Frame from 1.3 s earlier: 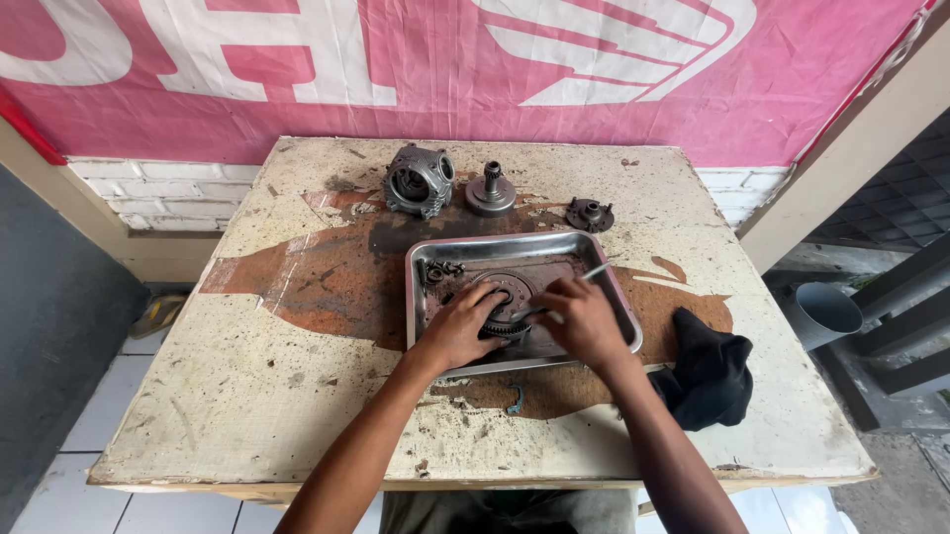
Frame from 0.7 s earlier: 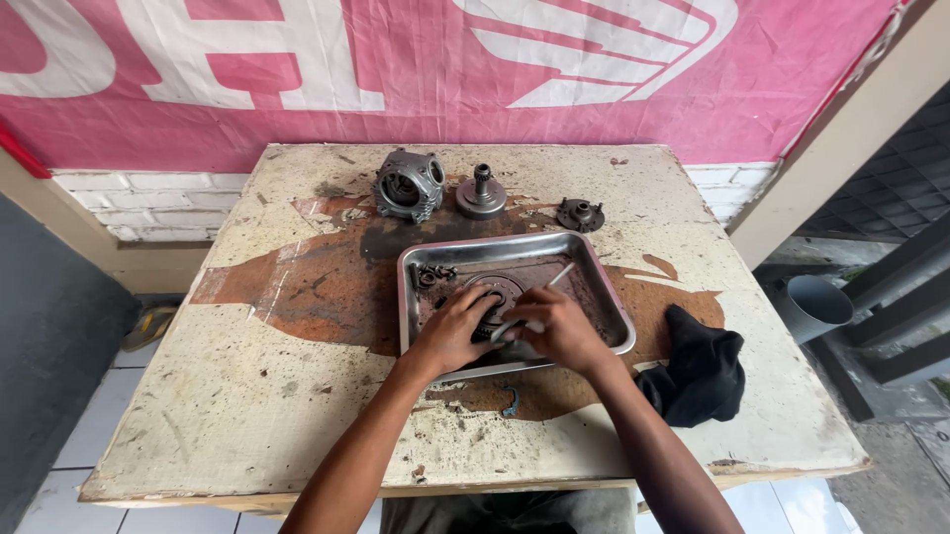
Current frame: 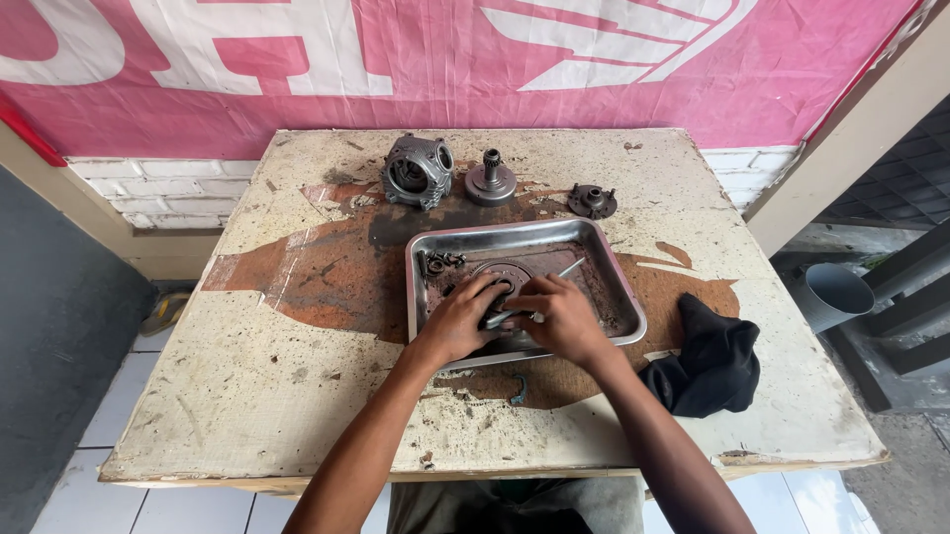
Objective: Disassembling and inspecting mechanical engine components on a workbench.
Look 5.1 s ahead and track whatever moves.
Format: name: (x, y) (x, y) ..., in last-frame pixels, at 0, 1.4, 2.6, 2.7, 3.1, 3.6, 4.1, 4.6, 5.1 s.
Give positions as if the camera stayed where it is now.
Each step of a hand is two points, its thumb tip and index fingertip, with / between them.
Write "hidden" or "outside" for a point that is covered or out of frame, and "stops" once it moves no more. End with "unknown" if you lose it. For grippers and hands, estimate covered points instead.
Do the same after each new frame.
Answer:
thin metal hand tool with dark end: (536, 294) (532, 296) (565, 281) (567, 282) (561, 280) (553, 283) (551, 285) (547, 287) (536, 289)
right hand: (507, 321)/(502, 307) (507, 325)/(503, 313) (535, 309)/(530, 295) (536, 307)/(536, 293) (530, 309)/(527, 293) (524, 311)/(519, 297) (521, 316)/(517, 299) (517, 316)/(519, 299) (508, 320)/(507, 304)

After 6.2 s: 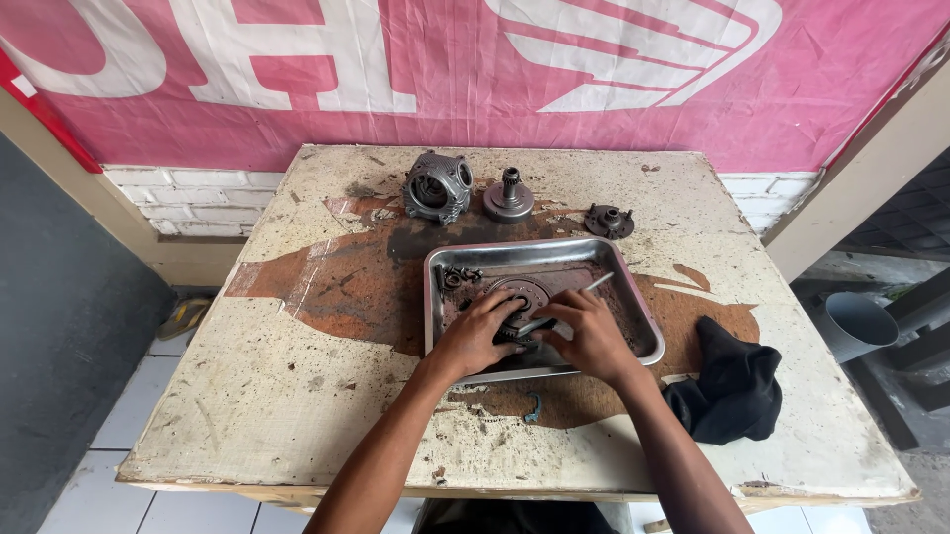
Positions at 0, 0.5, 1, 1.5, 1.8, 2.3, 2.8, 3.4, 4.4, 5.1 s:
thin metal hand tool with dark end: (564, 304) (562, 307) (560, 307) (555, 309) (577, 304) (585, 301) (585, 299) (579, 304) (585, 302) (558, 313)
right hand: (535, 335)/(532, 316) (533, 335)/(528, 319) (527, 341)/(525, 323) (527, 345)/(523, 325) (545, 342)/(546, 320) (552, 338)/(558, 314) (548, 335)/(557, 313) (542, 339)/(547, 314) (549, 335)/(556, 309) (528, 356)/(527, 327)

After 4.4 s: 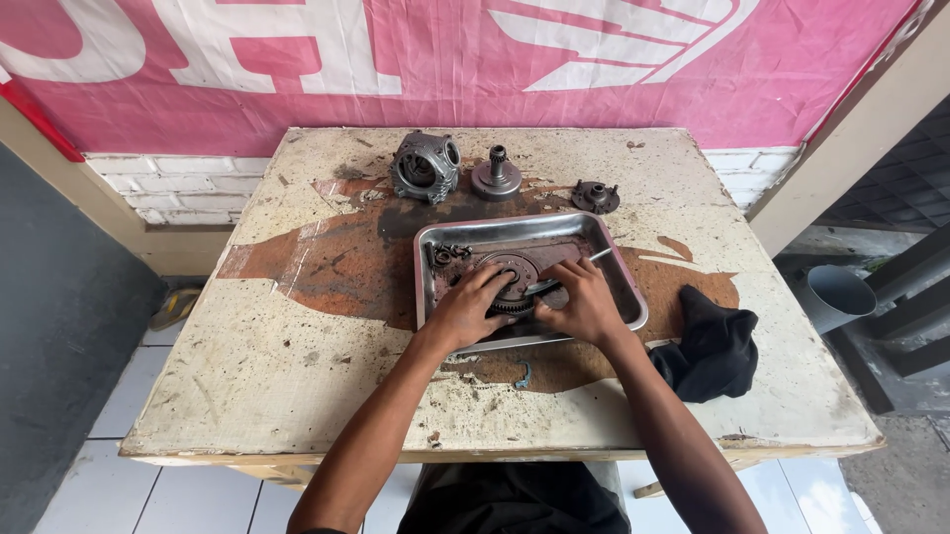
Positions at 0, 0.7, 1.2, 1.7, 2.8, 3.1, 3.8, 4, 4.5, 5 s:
thin metal hand tool with dark end: (568, 271) (542, 283) (552, 279) (562, 271) (533, 284) (567, 273) (554, 278) (527, 287) stops
right hand: (535, 305)/(541, 280) (515, 326)/(514, 298) (521, 318)/(522, 293) (528, 311)/(533, 284) (507, 328)/(507, 302) (536, 304)/(541, 278) (524, 319)/(521, 294) (500, 334)/(501, 309) stops

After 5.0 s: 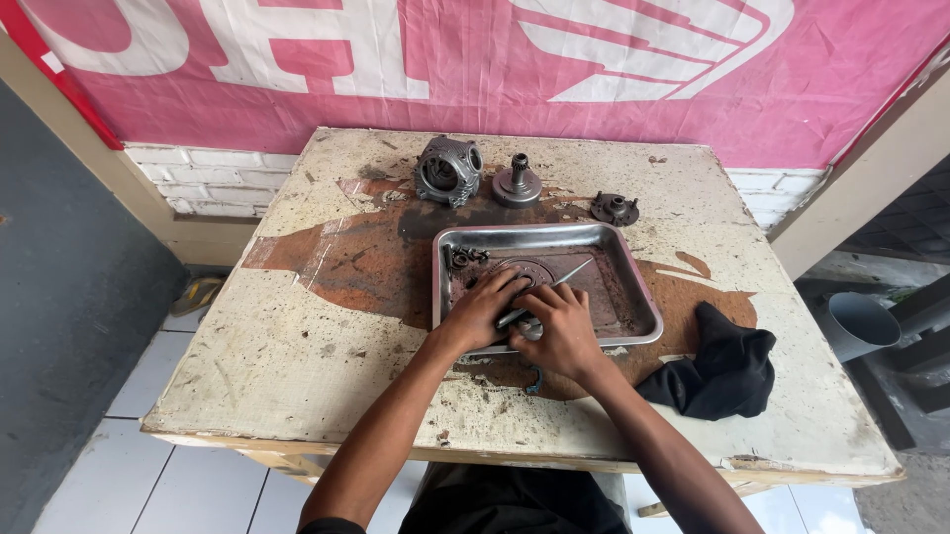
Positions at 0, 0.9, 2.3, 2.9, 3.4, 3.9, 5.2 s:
thin metal hand tool with dark end: (545, 292) (578, 278) (567, 280) (577, 279) (580, 280) (567, 283) (561, 286)
right hand: (512, 334)/(516, 309) (541, 315)/(547, 290) (532, 318)/(538, 291) (544, 310)/(548, 287) (544, 312)/(550, 288) (535, 322)/(537, 296) (530, 323)/(533, 300)

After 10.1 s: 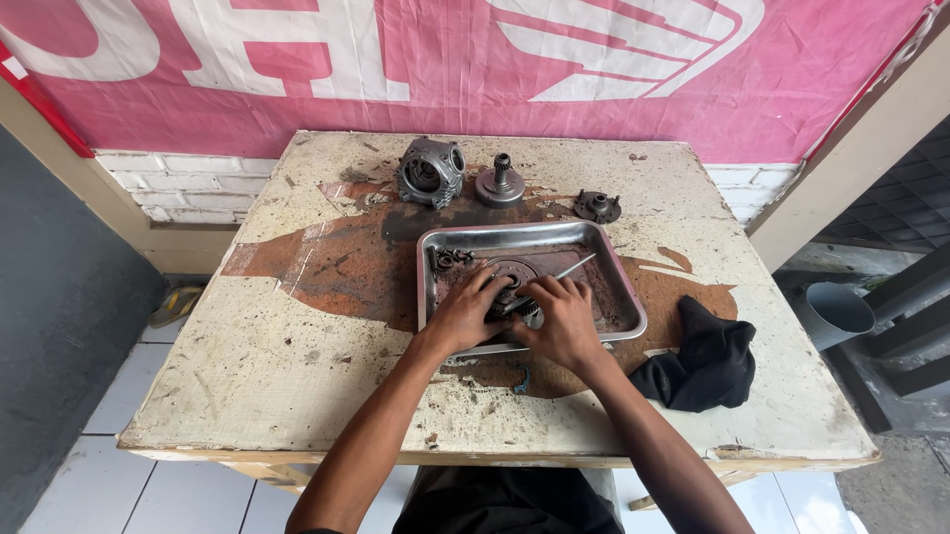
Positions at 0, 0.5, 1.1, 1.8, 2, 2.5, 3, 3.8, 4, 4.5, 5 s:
thin metal hand tool with dark end: (549, 282) (550, 283) (556, 285) (544, 288) (546, 286) (541, 287) (544, 285) (575, 278) (542, 290) (557, 284) (559, 284)
right hand: (513, 321)/(518, 294) (515, 321)/(519, 296) (519, 320)/(523, 295) (509, 322)/(513, 301) (509, 321)/(515, 297) (505, 320)/(511, 299) (510, 321)/(513, 298) (539, 306)/(544, 288) (510, 330)/(512, 308) (521, 323)/(525, 300) (526, 326)/(525, 301)

